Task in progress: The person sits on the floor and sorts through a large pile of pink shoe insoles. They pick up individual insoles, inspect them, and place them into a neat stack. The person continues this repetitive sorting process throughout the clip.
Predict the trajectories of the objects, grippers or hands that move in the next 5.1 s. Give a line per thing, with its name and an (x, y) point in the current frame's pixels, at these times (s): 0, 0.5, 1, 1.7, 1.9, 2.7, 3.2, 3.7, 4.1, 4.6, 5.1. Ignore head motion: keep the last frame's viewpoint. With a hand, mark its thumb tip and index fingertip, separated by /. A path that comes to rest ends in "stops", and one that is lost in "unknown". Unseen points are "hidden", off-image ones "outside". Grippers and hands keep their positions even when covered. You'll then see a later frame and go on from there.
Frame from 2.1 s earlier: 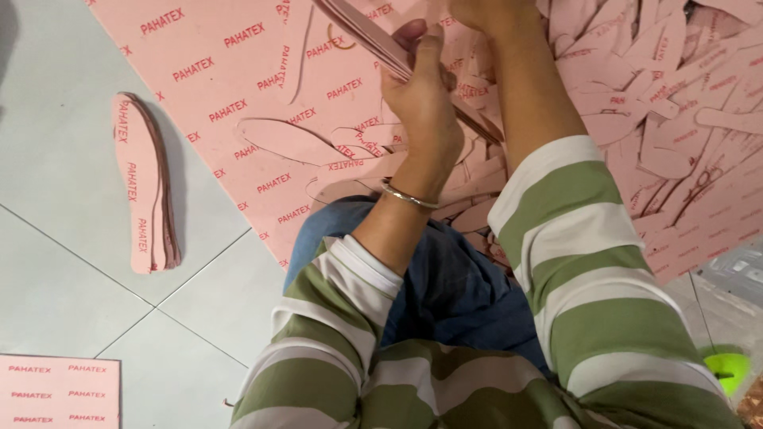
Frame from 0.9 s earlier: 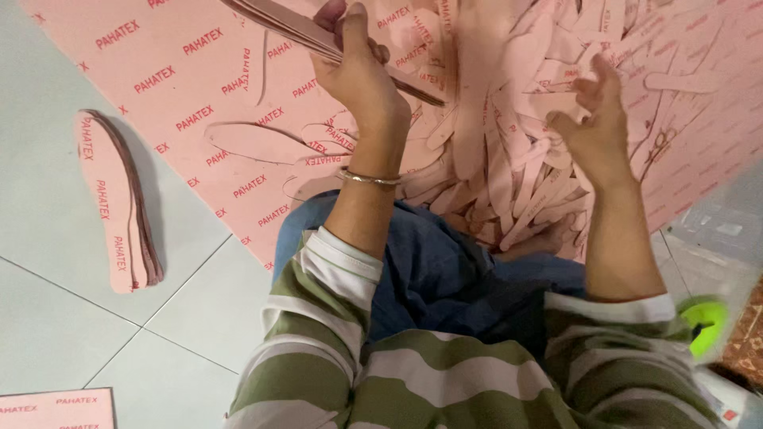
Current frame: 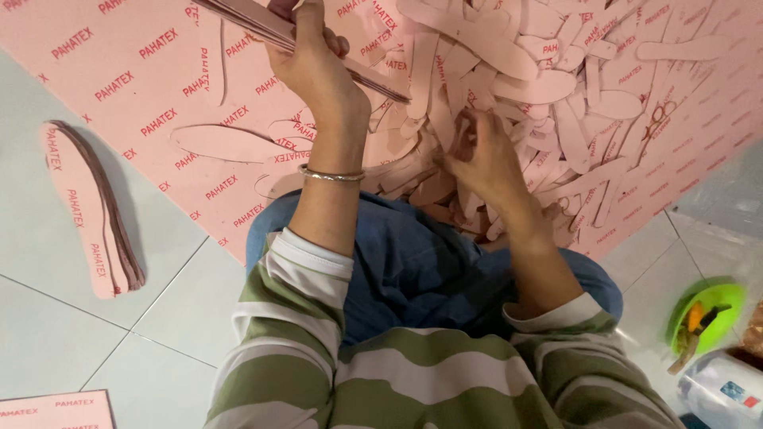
bunch of pink insoles: (292, 42) (402, 27) (402, 36) (414, 68) (445, 91) (434, 79) (388, 84) (437, 77) (448, 84) (440, 75) (450, 83)
single pink insole: hidden hidden hidden (464, 68) (511, 80) (441, 74) hidden hidden hidden hidden hidden
left hand: outside/(310, 10) (404, 50)/(381, 33) (397, 74)/(372, 37) (450, 82)/(449, 56) (475, 108)/(475, 92) (416, 41)/(477, 51) (375, 33)/(393, 20) (436, 74)/(465, 56) (448, 106)/(462, 100) (441, 85)/(466, 85) (455, 99)/(461, 90)
right hand: (444, 159)/(468, 114) (439, 155)/(456, 111) (429, 152)/(449, 112) (502, 96)/(496, 74) (509, 86)/(508, 61) (439, 120)/(456, 72) (403, 147)/(418, 112) (430, 117)/(496, 68) (458, 86)/(448, 89) (539, 63)/(519, 67) (477, 88)/(469, 70)

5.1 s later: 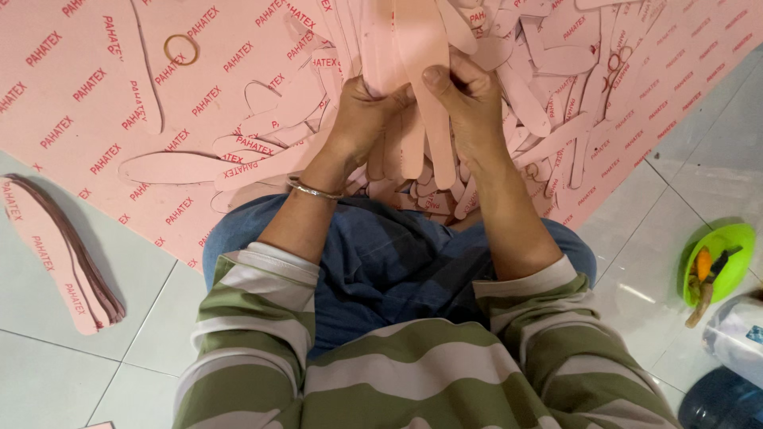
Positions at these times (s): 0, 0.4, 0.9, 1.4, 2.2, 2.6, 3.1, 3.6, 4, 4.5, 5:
bunch of pink insoles: (403, 72) (409, 67) (404, 61) (395, 62) (398, 64) (416, 71) (475, 66) (456, 75) (443, 81) (409, 85) (382, 76)
left hand: (413, 87)/(419, 77) (415, 87)/(419, 78) (414, 74)/(427, 69) (394, 60)/(420, 54) (407, 72)/(424, 73) (410, 68)/(421, 81) (386, 50)/(416, 51) (367, 39)/(421, 66) (363, 40)/(415, 67) (376, 69)/(392, 57) (342, 66)/(322, 31)
right hand: (427, 71)/(418, 55) (445, 58)/(441, 62) (442, 80)/(445, 60) (480, 60)/(475, 47) (467, 68)/(465, 53) (447, 81)/(443, 71) (483, 59)/(483, 43) (464, 73)/(464, 50) (452, 77)/(453, 53) (405, 105)/(407, 68) (400, 102)/(407, 57)

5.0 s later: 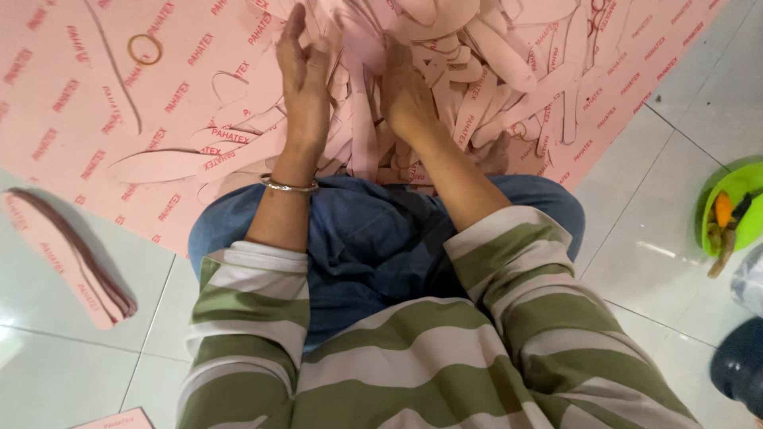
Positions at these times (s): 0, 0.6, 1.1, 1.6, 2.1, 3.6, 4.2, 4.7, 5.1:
bunch of pink insoles: (367, 54) (272, 236) outside (222, 381) (453, 225) (227, 95) (210, 97) (214, 85) (222, 83)
left hand: (319, 48)/(297, 15) (326, 259)/(336, 238) outside (294, 383)/(297, 344) (475, 258)/(474, 246) (248, 64)/(257, 82) (237, 68)/(247, 69) (239, 57)/(248, 79) (244, 52)/(254, 70)
right hand: (389, 79)/(390, 30) (374, 289)/(354, 264) outside/(347, 399) (362, 381)/(344, 346) (482, 184)/(455, 147) (424, 42)/outside outside (489, 61)/(483, 47) (545, 14)/outside

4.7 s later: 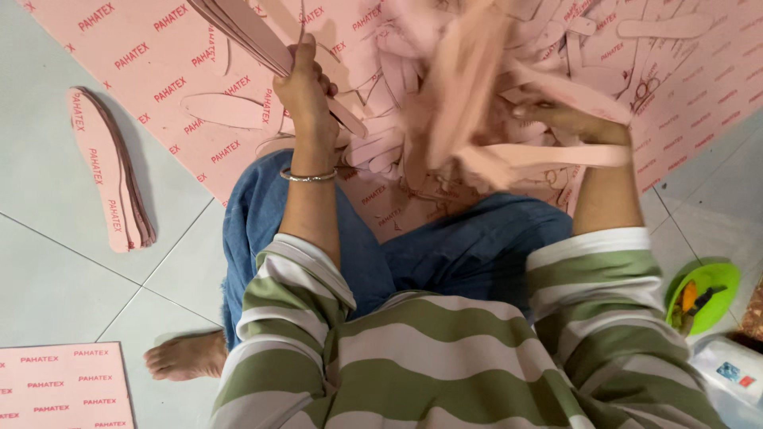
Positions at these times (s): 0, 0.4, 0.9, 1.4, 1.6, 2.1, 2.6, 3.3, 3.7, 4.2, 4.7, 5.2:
bunch of pink insoles: (274, 54) (282, 54) (288, 52) (290, 48) (289, 48) (290, 50) (293, 57) (294, 54) (305, 46) (423, 84) (417, 97) (430, 107)
single pink insole: hidden hidden hidden hidden hidden (546, 108) (515, 122) hidden hidden hidden hidden hidden
single pink insole: hidden hidden hidden hidden hidden hidden hidden hidden (427, 122) (459, 104) (432, 115) (478, 159)
left hand: (307, 36)/(307, 58) (313, 33)/(315, 52) (316, 32)/(319, 49) (320, 32)/(317, 52) (319, 32)/(318, 50) (319, 32)/(318, 50) (319, 34)/(316, 64) (320, 30)/(317, 62) (329, 27)/(334, 40) (448, 110)/(453, 112) (448, 116)/(454, 112) (412, 83)/(458, 128)
right hand: (524, 112)/(521, 98) (584, 87)/(593, 64) (436, 143)/(481, 95) (433, 179)/(440, 155) (437, 177)/(443, 163) (522, 131)/(521, 127) (508, 147)/(505, 138) (381, 214)/(392, 188) (432, 172)/(433, 167) (464, 154)/(459, 142) (446, 166)/(447, 146) (519, 137)/(504, 135)

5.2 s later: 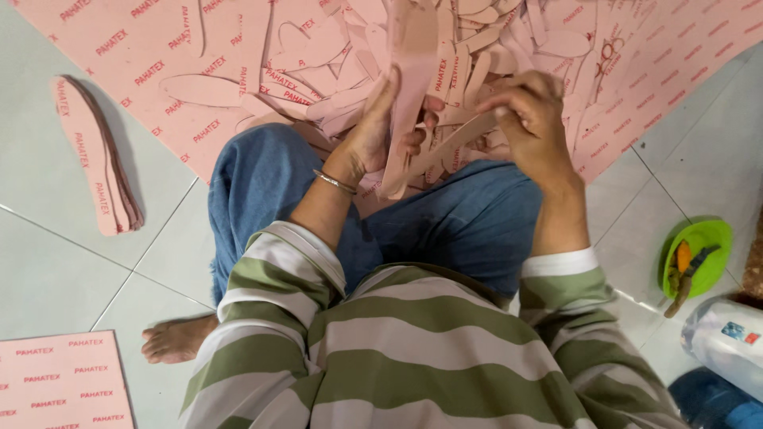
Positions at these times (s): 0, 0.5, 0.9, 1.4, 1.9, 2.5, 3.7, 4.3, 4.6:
bunch of pink insoles: (408, 89) (419, 93) (414, 86) (432, 113) (435, 123) (390, 71) (381, 60) (392, 67) (386, 60)
single pink insole: (459, 137) (428, 93) (442, 94) hidden hidden hidden hidden hidden hidden
single pink insole: hidden hidden hidden hidden hidden (453, 1) (479, 38) (408, 72) (426, 82)
left hand: (388, 67)/(438, 109) (443, 129)/(442, 118) (442, 133)/(441, 98) (440, 149)/(444, 147) (447, 147)/(445, 147) (418, 74)/(413, 84) (407, 57)/(408, 64) (408, 68)/(417, 62) (408, 65)/(419, 64)
right hand: (496, 111)/(481, 110) (431, 97)/(448, 73) (453, 97)/(452, 83) (442, 109)/(495, 44) (428, 97)/(457, 61) (446, 64)/(425, 34) (492, 100)/(479, 93) (410, 143)/(427, 101) (438, 129)/(424, 127)

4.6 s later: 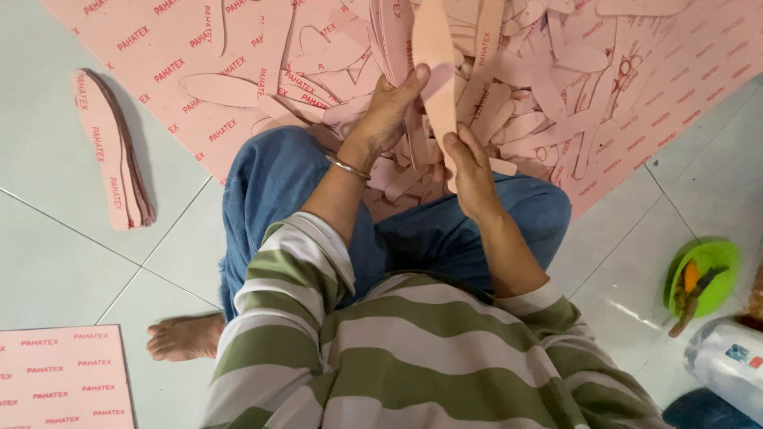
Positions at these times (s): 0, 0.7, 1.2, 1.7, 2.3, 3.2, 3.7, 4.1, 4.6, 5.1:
bunch of pink insoles: (401, 66) (418, 70) (440, 82) (468, 198) (447, 153) (478, 143) (469, 144) (465, 101) (486, 110) (441, 96)
stack of pink insoles: (112, 150) (112, 150) (112, 150) (112, 150) (112, 150) (139, 128) (132, 114) (263, 83) (396, 90) (412, 85)
left hand: (424, 72)/(433, 70) (436, 79)/(445, 68) (456, 84)/(470, 81) (495, 213)/(500, 210) (473, 157)/(449, 115) (168, 132)/(133, 138) (154, 131)/(126, 124) (243, 30)/(249, 17) (404, 81)/(410, 73) (418, 95)/(423, 68)
right hand: (449, 137)/(435, 134) (453, 118)/(451, 100) (460, 122)/(482, 81) (474, 144)/(464, 120) (458, 177)/(457, 148) (479, 154)/(467, 152) (473, 153)/(461, 154) (467, 131)/(478, 119) (478, 125)/(477, 119) (437, 115)/(436, 100)

